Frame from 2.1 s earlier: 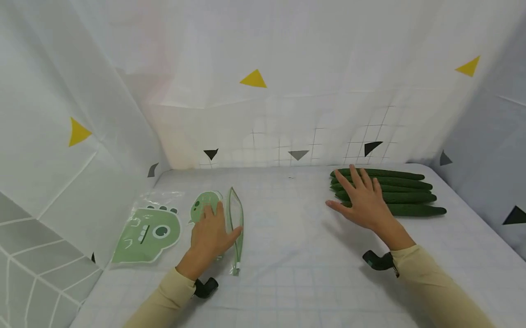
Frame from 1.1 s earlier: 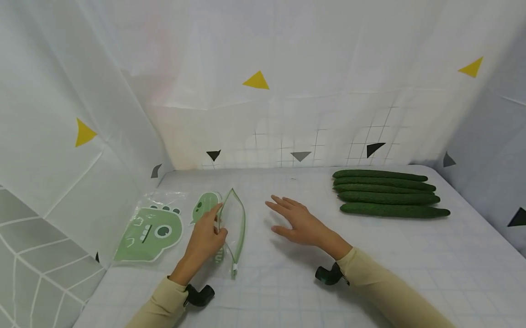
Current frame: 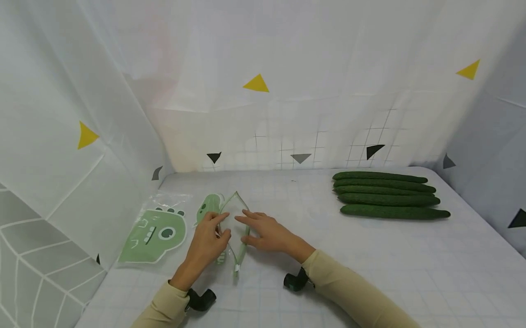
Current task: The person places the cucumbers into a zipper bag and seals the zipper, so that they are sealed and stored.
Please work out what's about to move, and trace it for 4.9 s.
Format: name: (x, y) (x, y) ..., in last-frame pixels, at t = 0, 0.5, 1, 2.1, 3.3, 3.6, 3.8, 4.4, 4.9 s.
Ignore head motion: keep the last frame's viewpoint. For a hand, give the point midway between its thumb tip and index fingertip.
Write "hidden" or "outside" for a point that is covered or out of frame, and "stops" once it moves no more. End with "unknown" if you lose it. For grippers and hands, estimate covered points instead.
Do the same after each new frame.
left hand: (234, 221) (222, 217) (215, 214) (224, 216) stops
right hand: (244, 229) (247, 233) (249, 230) (290, 209) (370, 196) (388, 195) (399, 197) (423, 209) (425, 217)

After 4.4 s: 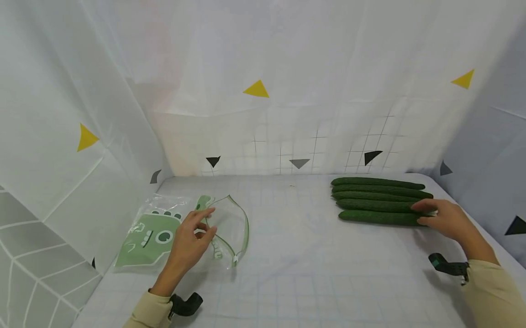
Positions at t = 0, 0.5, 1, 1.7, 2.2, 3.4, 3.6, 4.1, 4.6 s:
long green cucumber: (390, 218) (391, 219) (391, 219) (386, 207) (364, 197) (305, 201) (293, 205) (270, 207) (251, 211)
left hand: (221, 219) (221, 219) (220, 218) (221, 219) (222, 219) (225, 219) (225, 218) (226, 219) (231, 222)
right hand: (421, 215) (423, 222) (423, 224) (414, 208) (396, 201) (336, 204) (326, 206) (301, 209) (284, 213)

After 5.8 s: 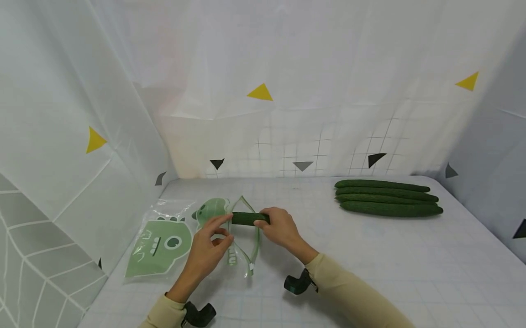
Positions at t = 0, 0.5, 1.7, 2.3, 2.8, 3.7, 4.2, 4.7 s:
clear zipper bag with green dinosaur print: (190, 236) (192, 237) (192, 237) (195, 239) (199, 239) (199, 243) stops
long green cucumber: (234, 218) (228, 220) (225, 219) (215, 216) (213, 215) (213, 221) stops
left hand: (239, 227) (241, 227) (242, 228) (246, 230) stops
right hand: (261, 222) (255, 225) (259, 229) (251, 226) (250, 225) (263, 230) (265, 228) (301, 213)

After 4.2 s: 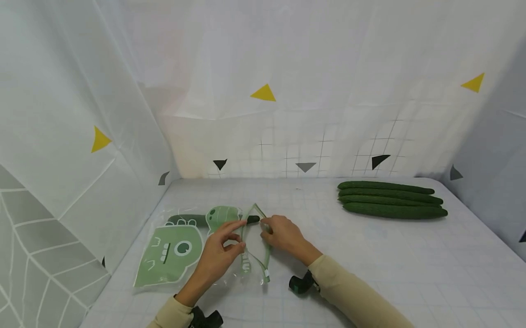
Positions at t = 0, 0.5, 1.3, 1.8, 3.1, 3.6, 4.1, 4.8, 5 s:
long green cucumber: (394, 211) (394, 211) (394, 211) (394, 211) (394, 211) (391, 213) (391, 214) (384, 206) (379, 203)
right hand: (267, 229) (304, 214) (362, 199) (384, 195) (420, 211) (419, 216) (419, 218) (406, 213) (401, 209)

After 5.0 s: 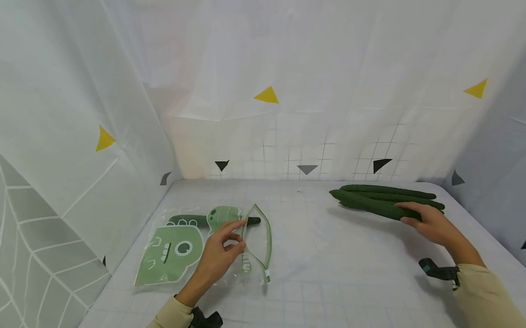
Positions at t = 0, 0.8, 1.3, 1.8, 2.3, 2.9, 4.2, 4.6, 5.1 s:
long green cucumber: (381, 207) (350, 204) (328, 213) (310, 219) (289, 225) (266, 231) (260, 236) (259, 235) (247, 232)
right hand: (402, 213) (376, 208) (354, 214) (337, 220) (317, 225) (296, 230) (294, 237) (295, 234) (281, 233)

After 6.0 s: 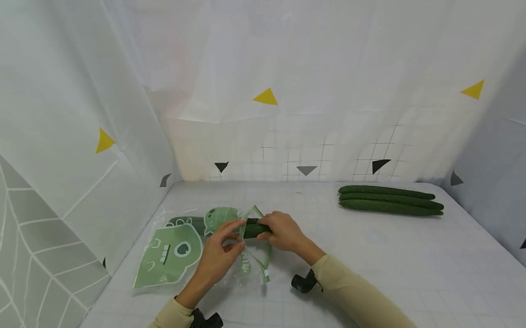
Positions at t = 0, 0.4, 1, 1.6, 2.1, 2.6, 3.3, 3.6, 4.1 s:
long green cucumber: (228, 231) (222, 230) (217, 231) stops
right hand: (263, 233) (256, 233) (250, 234) (254, 236) (260, 230) (290, 225) (330, 209) (338, 206) (355, 198)

